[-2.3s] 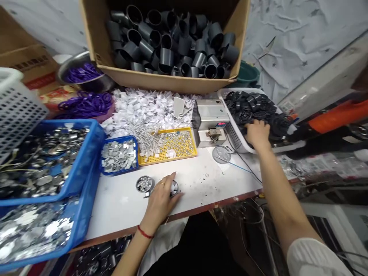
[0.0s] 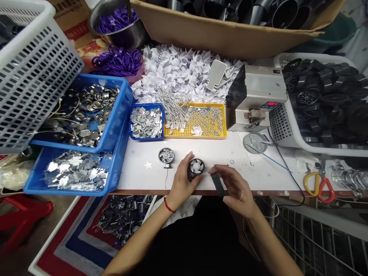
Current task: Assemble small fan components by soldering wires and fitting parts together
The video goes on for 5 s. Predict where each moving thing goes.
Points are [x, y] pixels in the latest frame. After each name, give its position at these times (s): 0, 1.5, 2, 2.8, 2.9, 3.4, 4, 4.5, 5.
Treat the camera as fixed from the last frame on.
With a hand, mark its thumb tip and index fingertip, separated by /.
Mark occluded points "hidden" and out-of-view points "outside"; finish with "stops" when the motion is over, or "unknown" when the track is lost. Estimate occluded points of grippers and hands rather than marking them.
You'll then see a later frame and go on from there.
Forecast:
round black fan housing with white blades: [196, 167] [186, 171] [190, 173] [197, 172] [193, 169] stops
round black grille cover: [218, 184] [191, 168] [192, 170] [198, 169] stops
round black fan unit with wire: [167, 156] [167, 156] [167, 156] [187, 175] [186, 176] [186, 176] [186, 176] [184, 175] [183, 178]
star-shaped silver plate: hidden hidden hidden hidden hidden hidden [188, 192] [185, 170] [183, 176]
left hand: [201, 175]/[193, 156] [199, 174]/[197, 158] [194, 174]/[184, 154] [180, 186]/[181, 163] [152, 186]/[151, 167] [93, 174]/[92, 176] [189, 192]/[187, 190] [187, 177]/[181, 161] [190, 185]/[183, 168]
right hand: [223, 196]/[216, 167] [196, 174]/[192, 160] [197, 181]/[195, 159] [203, 173]/[194, 157] [209, 178]/[202, 156] [204, 201]/[198, 183] [191, 196]/[187, 187] [185, 173]/[187, 171] [186, 177]/[187, 176]

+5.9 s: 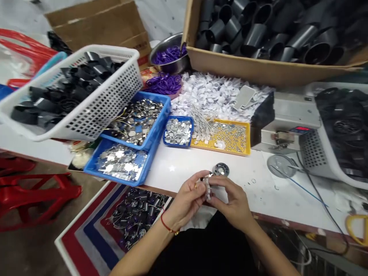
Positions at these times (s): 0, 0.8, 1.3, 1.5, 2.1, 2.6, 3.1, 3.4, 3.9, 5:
round black fan housing with white blades: [221, 170] [223, 170] [223, 169] [224, 167] [228, 164] [227, 164] [228, 165] [227, 165] [230, 167] [228, 168]
star-shaped silver plate: [207, 186] [223, 168] [222, 168] [224, 167] [228, 164] [227, 165] [228, 165] [228, 165] [230, 165] [228, 168]
thin blue stick tool: [308, 192] [308, 192] [308, 192] [308, 192] [314, 175] [312, 180] [331, 185] [320, 183] [329, 188] [246, 165]
left hand: [209, 186]/[210, 173] [219, 174]/[221, 164] [223, 174]/[220, 164] [224, 173]/[226, 163] [226, 170]/[228, 163] [225, 170]/[229, 163] [226, 171]/[229, 163] [226, 171]/[229, 163] [231, 174]/[224, 151] [233, 177]/[224, 155]
right hand: [206, 196]/[206, 181] [225, 171]/[226, 169] [221, 171]/[222, 166] [246, 173]/[251, 163] [313, 174]/[304, 171] [306, 173]/[295, 173] [340, 183]/[322, 179] [328, 181]/[313, 179] [345, 191]/[325, 188] [241, 164]/[243, 172]

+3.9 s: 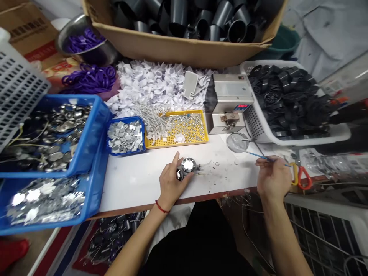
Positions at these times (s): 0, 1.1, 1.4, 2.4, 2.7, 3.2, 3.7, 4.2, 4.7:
round black fan housing with white blades: [189, 166] [187, 168] [187, 168] [182, 171] stops
star-shaped silver plate: [189, 164] [185, 167] [185, 168] [182, 170] stops
thin blue stick tool: [266, 158] [199, 161] [200, 163] [226, 179] [205, 182] [185, 180] [185, 181] [195, 187] [271, 158]
left hand: [192, 171]/[179, 152] [195, 174]/[180, 155] [195, 174]/[180, 155] [188, 185]/[168, 162] [183, 185]/[175, 170] [182, 184]/[175, 171] [182, 184]/[174, 171] [183, 185]/[175, 170] [181, 181]/[173, 167]
right hand: [275, 158]/[264, 159] [193, 163]/[197, 170] [195, 164]/[198, 170] [236, 173]/[226, 174] [206, 180]/[200, 181] [176, 183]/[180, 186] [177, 183]/[183, 186] [186, 186]/[187, 191] [278, 154]/[263, 155]

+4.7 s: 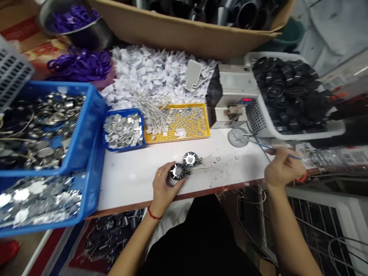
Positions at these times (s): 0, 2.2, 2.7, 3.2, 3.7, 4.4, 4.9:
round black fan unit with wire: [177, 172] [177, 180] stops
star-shaped silver plate: [177, 171] [177, 179] stops
thin blue stick tool: [277, 152] [254, 164] stops
purple plastic ring: hidden hidden hidden hidden [126, 172] [152, 171] [158, 171]
purple plastic ring: hidden hidden hidden hidden [124, 175] [134, 178] hidden
left hand: [184, 176]/[176, 162] [88, 75]/[87, 72] [84, 74]/[78, 68] [99, 74]/[92, 71] [117, 163]/[116, 172] [154, 179]/[141, 172] [162, 176]/[153, 164]
right hand: [285, 148]/[268, 149] [213, 189]/[208, 191] unknown

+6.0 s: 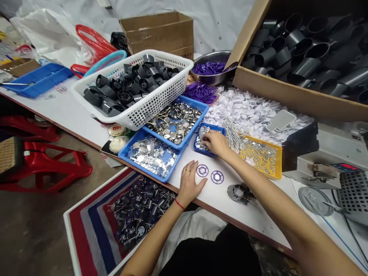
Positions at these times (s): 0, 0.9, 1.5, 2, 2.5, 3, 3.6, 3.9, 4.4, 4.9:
purple plastic ring: [202, 170] [205, 176] [206, 176] [208, 174] [208, 178] [205, 175] [209, 175] [210, 172] [232, 166] [232, 171]
thin white wire: hidden hidden hidden hidden hidden hidden hidden [248, 144] [246, 177] [244, 181]
left hand: [205, 178]/[200, 162] [209, 182]/[204, 172] [210, 182]/[205, 170] [211, 183]/[205, 170] [210, 183]/[208, 171] [209, 181]/[206, 170] [209, 179]/[207, 169] [213, 172]/[208, 166] [240, 168]/[228, 158] [239, 174]/[230, 160]
right hand: [203, 142]/[202, 141] [208, 173]/[207, 174] [210, 172]/[209, 173] [206, 173]/[204, 163] [209, 179]/[209, 174] [209, 172]/[207, 171] [233, 142]/[232, 143] [249, 136]/[245, 140] [255, 184]/[251, 186] [254, 186]/[250, 187]

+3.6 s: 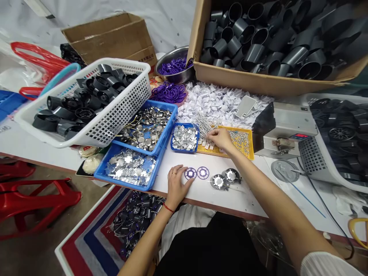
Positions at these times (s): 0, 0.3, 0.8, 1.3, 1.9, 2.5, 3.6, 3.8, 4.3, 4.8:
purple plastic ring: [190, 174] [190, 171] [204, 162] [206, 166] [207, 165] [218, 179] [215, 172] [212, 173] [212, 177] [217, 177]
thin white wire: hidden [218, 137] [217, 170] [216, 174] [215, 170] [229, 173] [225, 176] [222, 176] hidden hidden
left hand: [192, 177]/[188, 168] [191, 171]/[188, 166] [209, 163]/[201, 155] [211, 169]/[203, 157] [209, 169]/[204, 157] [225, 177]/[225, 171] [221, 172]/[217, 163] [217, 170]/[215, 163] [217, 175]/[216, 168] [222, 177]/[223, 170]
right hand: [207, 137]/[206, 138] [216, 130]/[215, 134] [224, 175]/[222, 177] [224, 177]/[222, 178] [218, 177]/[218, 165] [233, 176]/[227, 167] [226, 180]/[227, 181] [224, 178]/[224, 179] stops

